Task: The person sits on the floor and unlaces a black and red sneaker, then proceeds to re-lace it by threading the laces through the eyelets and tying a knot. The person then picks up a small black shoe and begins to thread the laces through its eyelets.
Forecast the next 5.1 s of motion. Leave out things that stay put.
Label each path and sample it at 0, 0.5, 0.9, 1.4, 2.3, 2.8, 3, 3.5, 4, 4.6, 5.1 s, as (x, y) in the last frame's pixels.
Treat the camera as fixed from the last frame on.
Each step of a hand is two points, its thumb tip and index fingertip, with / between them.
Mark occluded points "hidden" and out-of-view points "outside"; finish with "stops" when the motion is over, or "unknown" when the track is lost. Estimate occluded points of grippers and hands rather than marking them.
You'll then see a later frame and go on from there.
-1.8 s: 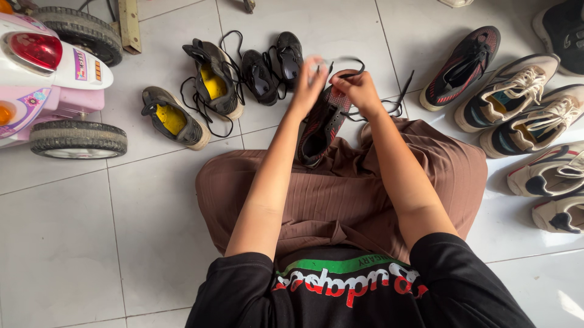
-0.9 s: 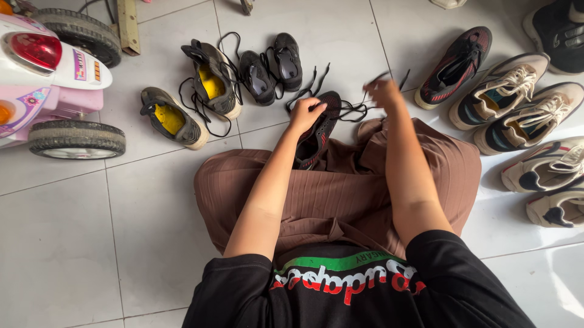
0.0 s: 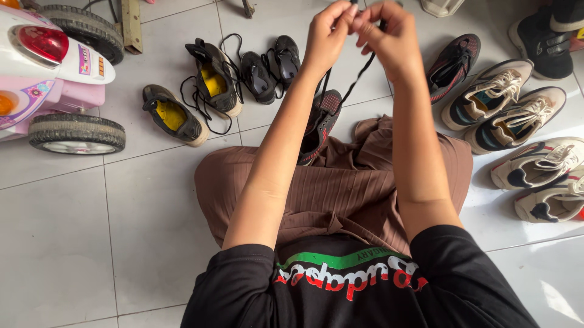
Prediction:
black shoelace: (361, 71) (315, 82) (319, 98) (307, 95) (332, 77) (337, 82) (336, 79) (328, 101) (312, 110) stops
left hand: (355, 10)/(357, 18) (314, 27)/(321, 34) (322, 108)/(319, 103) (299, 81)/(297, 89) (327, 49)/(338, 73) (332, 61)/(340, 71) (343, 79)/(345, 82) (321, 129)/(315, 112) (308, 116)/(309, 112) (310, 115)/(312, 111) (311, 113)/(312, 112)
right hand: (359, 27)/(362, 26) (317, 101)/(326, 103) (321, 96)/(323, 97) (319, 116)/(323, 104) (333, 67)/(331, 77) (346, 73)/(344, 68) (334, 69)/(333, 68) (331, 91)/(330, 91) (321, 110)/(324, 109) (318, 113)/(320, 112) (323, 110)/(327, 109)

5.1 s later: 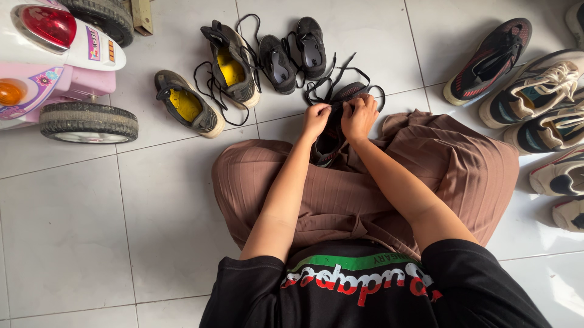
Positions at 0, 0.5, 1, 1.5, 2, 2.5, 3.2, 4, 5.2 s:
black and red sneaker: (334, 125) (334, 125) (334, 126) (337, 128) (337, 128) (337, 128) (345, 125) (348, 123) (349, 119)
black shoelace: (333, 105) (334, 105) (330, 105) (330, 102) (324, 109) (298, 106) (363, 96) (371, 90) (350, 117)
left hand: (331, 107)/(331, 106) (332, 107)/(333, 107) (320, 101)/(322, 102) (317, 98)/(317, 94) (325, 111)/(322, 112) (267, 101)/(267, 102) (348, 113)/(335, 94) (349, 117)/(339, 112) (337, 127)/(342, 122)
right hand: (344, 105)/(349, 105) (340, 108)/(345, 108) (340, 122)/(347, 105) (356, 102)/(359, 96) (356, 107)/(369, 101) (341, 123)/(362, 90) (373, 79)/(374, 79) (400, 68)/(398, 68) (360, 123)/(356, 123)

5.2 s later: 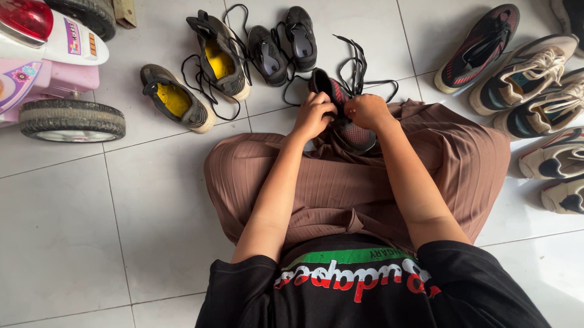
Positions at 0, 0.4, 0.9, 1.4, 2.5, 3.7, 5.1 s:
black and red sneaker: (341, 111) (340, 111) (340, 108) (333, 102) (327, 109) (334, 117) (336, 121)
black shoelace: (343, 109) (341, 112) (336, 110) (331, 109) (368, 94) (342, 118) (336, 103)
left hand: (330, 120)/(335, 114) (330, 116)/(333, 112) (330, 114)/(332, 109) (329, 111)/(329, 105) (341, 105)/(346, 102) (326, 110)/(328, 111) (333, 108)/(332, 109)
right hand: (353, 115)/(349, 116) (350, 114)/(345, 111) (345, 111)/(338, 106) (338, 115)/(337, 109) (396, 58)/(397, 57) (353, 122)/(355, 122) (342, 110)/(346, 102)

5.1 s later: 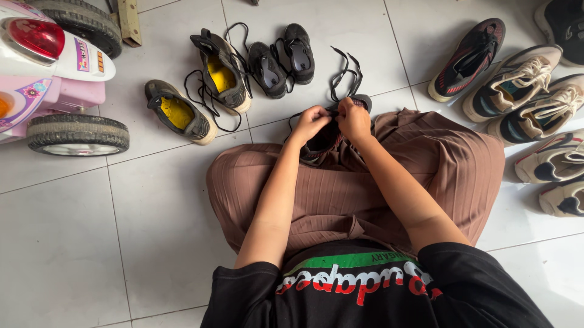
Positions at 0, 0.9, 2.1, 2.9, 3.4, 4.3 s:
black and red sneaker: (332, 129) (333, 132) (331, 135) (335, 133) (335, 133) (341, 121)
black shoelace: (332, 113) (299, 105) (307, 113) (320, 110) (352, 81) (351, 97)
left hand: (329, 117)/(329, 118) (258, 93)/(251, 90) (276, 104)/(268, 97) (328, 100)/(333, 103) (302, 99)/(301, 105) (344, 131)/(331, 134)
right hand: (339, 119)/(342, 111) (342, 130)/(341, 117) (337, 109)/(336, 106) (332, 111)/(333, 104) (404, 63)/(412, 64) (364, 79)/(362, 75)

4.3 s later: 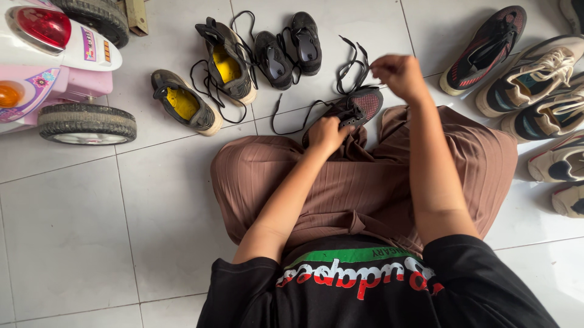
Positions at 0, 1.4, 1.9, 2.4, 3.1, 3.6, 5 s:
black and red sneaker: (347, 116) (332, 120) (318, 111) (321, 108) (316, 104) (319, 106) (329, 120)
black shoelace: (358, 91) (335, 111) (322, 107) (356, 97) (385, 95) (351, 111) (326, 104)
left hand: (350, 125)/(336, 128) (327, 116)/(331, 112) (320, 111)/(320, 105) (327, 118)/(325, 113) (325, 118)/(324, 114) (313, 106)/(309, 111) (325, 107)/(325, 106)
right hand: (372, 73)/(370, 69) (343, 118)/(337, 115) (335, 117)/(329, 103) (391, 47)/(394, 47) (556, 21)/(552, 29) (358, 76)/(356, 71) (334, 108)/(334, 100)

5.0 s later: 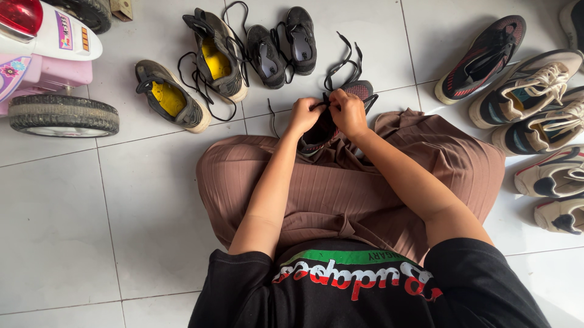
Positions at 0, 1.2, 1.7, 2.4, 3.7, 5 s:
black and red sneaker: (330, 120) (326, 121) (326, 120) (326, 125) (330, 119) (342, 113)
black shoelace: (325, 102) (297, 113) (315, 102) (325, 98) (330, 97) (343, 116)
left hand: (324, 106)/(324, 104) (284, 88)/(281, 81) (315, 104)/(313, 103) (320, 93)/(327, 96) (315, 104)/(315, 106) (339, 119)/(339, 118)
right hand: (334, 107)/(334, 99) (333, 116)/(333, 106) (342, 101)/(336, 99) (327, 108)/(329, 104) (346, 75)/(346, 81) (346, 128)/(352, 113)

